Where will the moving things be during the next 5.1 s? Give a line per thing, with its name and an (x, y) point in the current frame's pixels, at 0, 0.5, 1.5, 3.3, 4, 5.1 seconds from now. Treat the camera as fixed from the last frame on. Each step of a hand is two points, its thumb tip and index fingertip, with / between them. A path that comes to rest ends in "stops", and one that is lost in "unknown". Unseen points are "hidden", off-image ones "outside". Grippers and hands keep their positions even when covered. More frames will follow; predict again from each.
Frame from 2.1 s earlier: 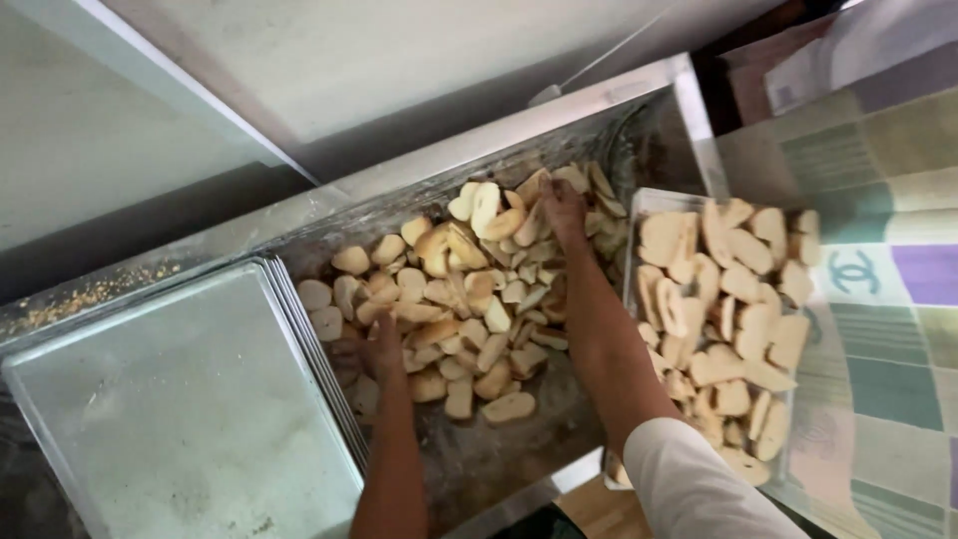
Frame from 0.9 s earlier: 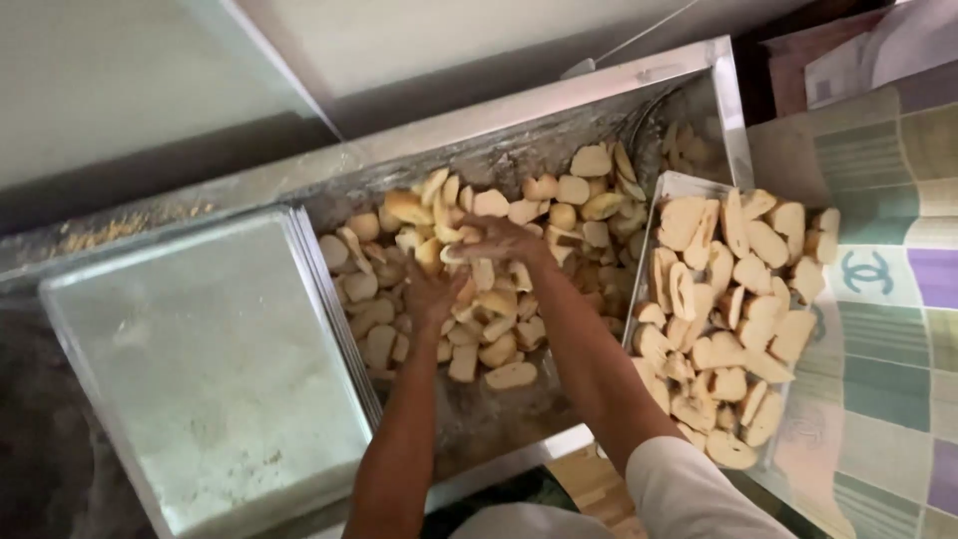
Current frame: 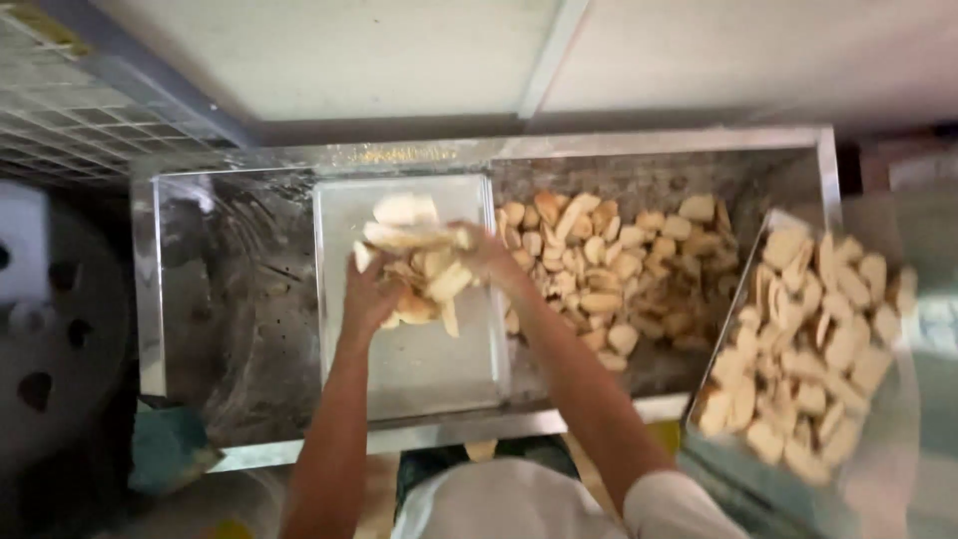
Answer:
checkered curtain: (898, 449) (898, 449) (898, 449) (898, 449) outside outside
left hand: (402, 269)/(388, 240) (354, 262)/(349, 259) (382, 235)/(383, 209) unknown
right hand: (445, 251)/(447, 221) (459, 272)/(464, 237) (417, 270)/(443, 232) outside outside outside

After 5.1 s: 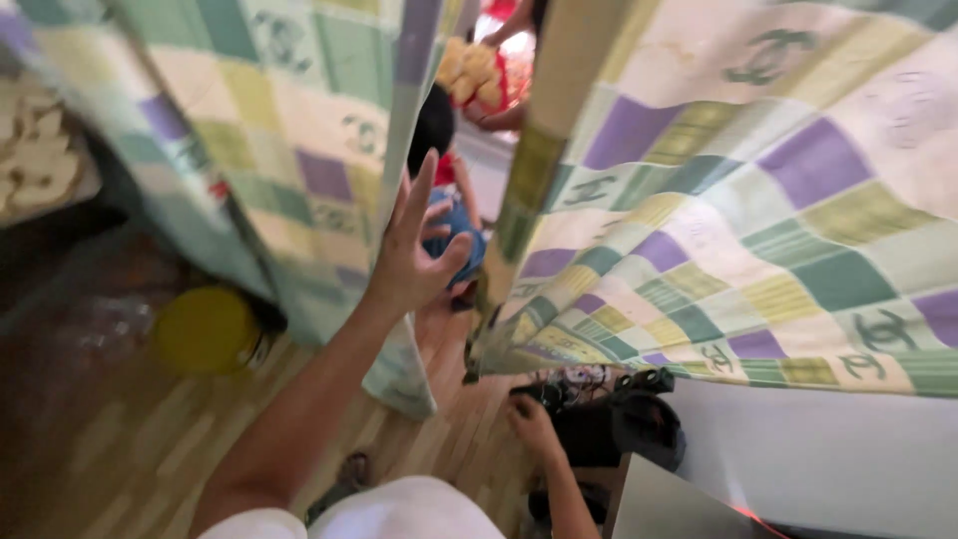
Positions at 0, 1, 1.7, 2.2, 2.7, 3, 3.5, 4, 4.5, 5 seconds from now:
checkered curtain: (299, 165) outside stops
left hand: (466, 230)/(428, 157) outside outside outside outside outside outside outside outside outside
right hand: (509, 411)/(502, 404) (272, 510)/(284, 503) outside outside outside outside outside outside outside outside

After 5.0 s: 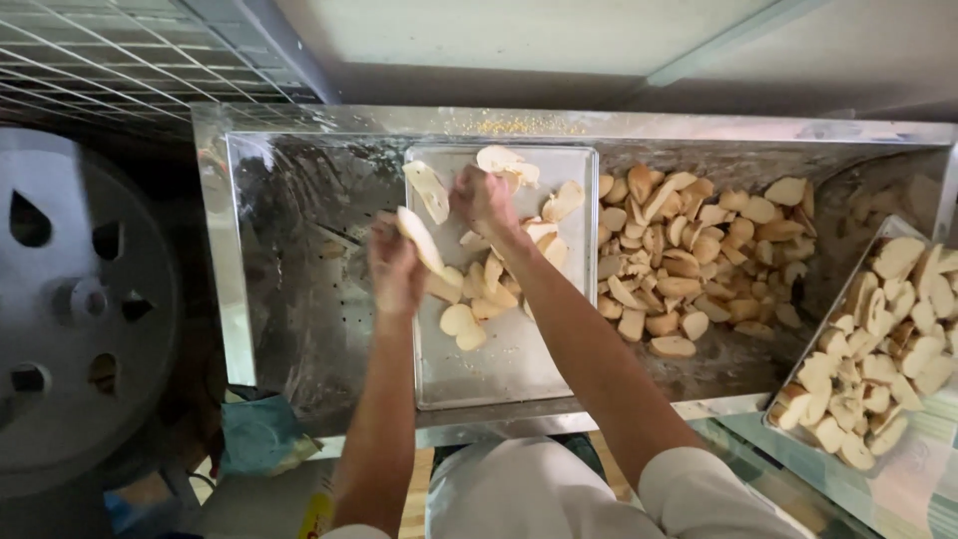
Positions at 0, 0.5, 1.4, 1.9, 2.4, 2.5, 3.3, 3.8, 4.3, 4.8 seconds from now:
oval crusty bread slice: (419, 240) (445, 170) (458, 175) (453, 184) stops
broad bread slice: (563, 202) (563, 202) (563, 202) (563, 202) (570, 196) (546, 173) (548, 190) (554, 202) (545, 186) (545, 186)
squarish bread slice: hidden hidden hidden hidden hidden hidden (568, 260) (568, 260) (568, 260) (556, 282)
left hand: (413, 233)/(396, 219) (433, 172)/(430, 164) (465, 206)/(466, 166) (491, 234)/(483, 215) (488, 202)/(496, 172) (485, 200)/(497, 173) (515, 207)/(526, 184) (524, 210)/(539, 185) (529, 211)/(545, 183) (520, 300)/(524, 276)
right hand: (453, 198)/(459, 192) (452, 171)/(451, 172) (495, 180)/(510, 168) (487, 176)/(499, 178) (553, 195)/(576, 182) (538, 191)/(553, 170) (555, 192)/(567, 182) (568, 194)/(569, 182) (565, 185)/(585, 166) (544, 273)/(557, 252)

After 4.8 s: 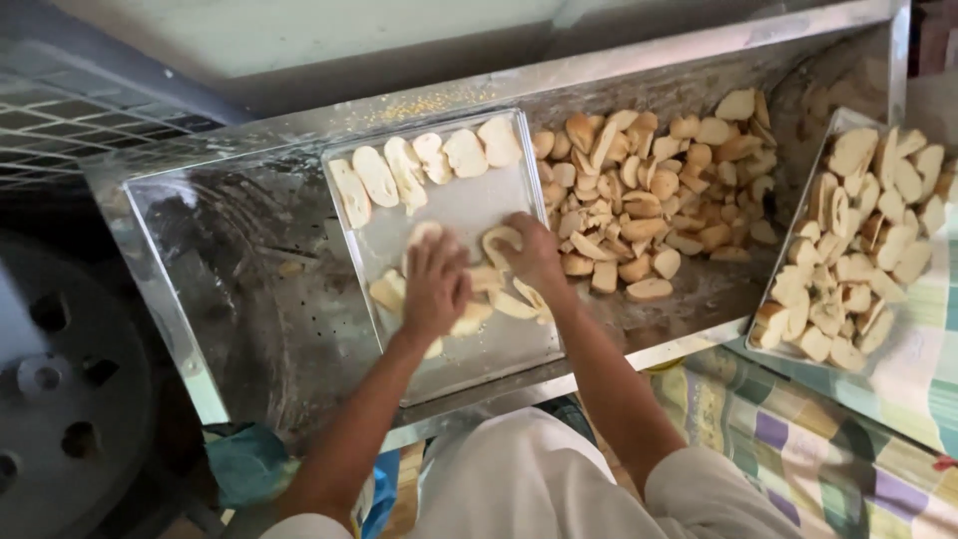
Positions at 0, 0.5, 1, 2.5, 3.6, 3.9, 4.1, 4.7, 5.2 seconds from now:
squarish bread slice: (501, 244) (505, 189) hidden (520, 187) stops
oblong bread slice: hidden hidden hidden (466, 242) (491, 225) stops
small square bread slice: hidden (391, 298) (391, 298) (390, 274) (388, 251) stops
thin bread slice: hidden hidden hidden hidden (488, 303) (526, 246) (539, 244) (538, 248) (532, 237)
pale bread slice: hidden hidden hidden (468, 334) (463, 317) (461, 313) (449, 292) (473, 252) (469, 247)
left hand: (467, 271)/(465, 247) (458, 232)/(448, 215) (483, 235)/(477, 231) (384, 276)/(379, 273) (477, 340)/(458, 308) (458, 308)/(446, 298) (443, 283)/(435, 278) (472, 274)/(467, 257) (487, 293)/(477, 274)
right hand: (492, 238)/(501, 213) (497, 203)/(512, 168) (473, 228)/(472, 202) (473, 271)/(470, 250) (489, 316)/(495, 288) (538, 249)/(536, 242) (551, 241)/(549, 233) (525, 266)/(543, 240) (528, 252)/(540, 230)

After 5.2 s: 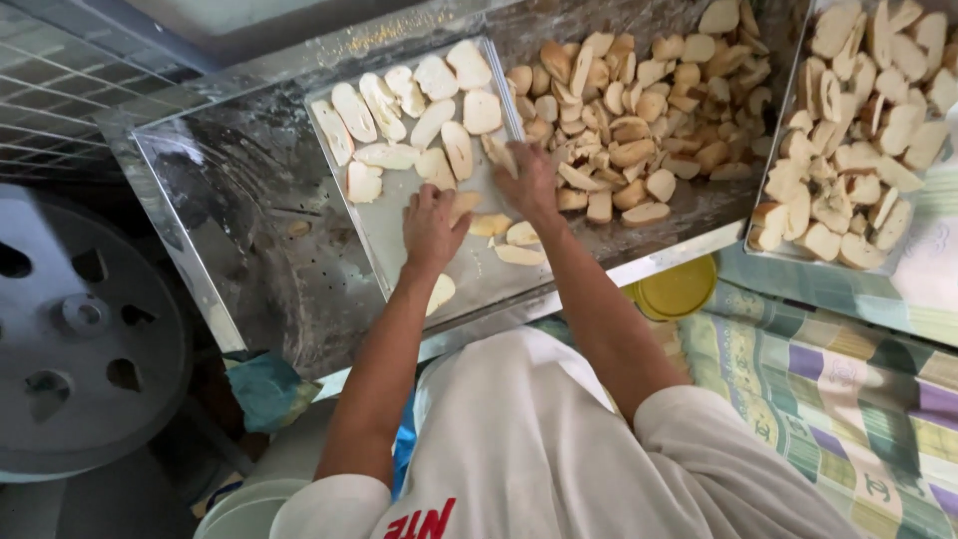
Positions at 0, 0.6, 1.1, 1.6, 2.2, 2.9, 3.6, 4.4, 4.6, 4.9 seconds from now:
narrow crusty bread slice: (464, 204) (445, 226) (396, 212) (386, 200) stops
small bread piece: (488, 225) (478, 227) (410, 185) stops
oblong bread slice: (524, 234) (524, 234) (524, 234) (524, 234) (524, 234) (527, 236) (484, 190) (484, 200) stops
two-lobed bread slice: (440, 292) (440, 292) (440, 292) (440, 292) (440, 292) (440, 292) (412, 259) (425, 228) stops
left hand: (462, 212)/(450, 194) (438, 245)/(434, 221) (382, 228)/(379, 208) (365, 209)/(360, 208) (361, 193)/(345, 197) (414, 192)/(393, 155) (427, 262)/(406, 240) (609, 207)/(584, 190) (616, 177)/(576, 169) (640, 169)/(597, 153)
right hand: (499, 171)/(507, 149) (486, 240)/(486, 218) (420, 208)/(421, 183) (421, 211)/(413, 192) (423, 203)/(417, 186) (529, 252)/(523, 217) (473, 220)/(476, 203) (642, 104)/(673, 87) (640, 123)/(656, 105) (621, 144)/(629, 124)

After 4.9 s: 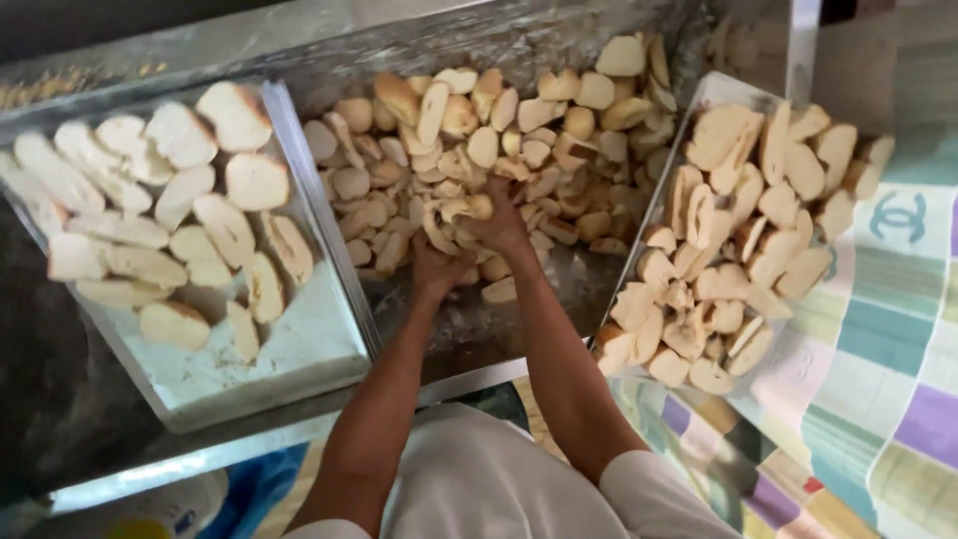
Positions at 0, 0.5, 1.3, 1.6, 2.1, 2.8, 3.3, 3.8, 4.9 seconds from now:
small handful of bread slices: (457, 222) (286, 347) (203, 368) (203, 368) (203, 368) hidden hidden hidden hidden
oval bread slice: hidden hidden (129, 397) (90, 362) (100, 320) (91, 330) stops
flat pale bread slice: hidden hidden (306, 361) (301, 390) (311, 379) (252, 378) (241, 373) (236, 378) (152, 395)
narrow bread slice: hidden hidden (105, 420) (105, 420) (105, 420) (106, 393) (130, 369) (131, 357) (131, 357)
two-lobed bread slice: hidden hidden (152, 422) (152, 422) (152, 422) (152, 422) (152, 422) (135, 419) (136, 407)
left hand: (480, 248)/(440, 214) (299, 364)/(268, 318) (108, 402)/(103, 373) (83, 365)/(62, 339) (97, 324)/(57, 309) (111, 386)/(107, 361) (133, 361)/(87, 361) (159, 404)/(140, 375) (150, 384)/(147, 374)
right hand: (451, 223)/(474, 189) (314, 339)/(320, 279) (312, 363)/(312, 325) (303, 384)/(301, 347) (309, 372)/(311, 342) (250, 370)/(246, 344) (240, 368)/(248, 337) (231, 374)/(245, 344) (205, 400)/(190, 379)

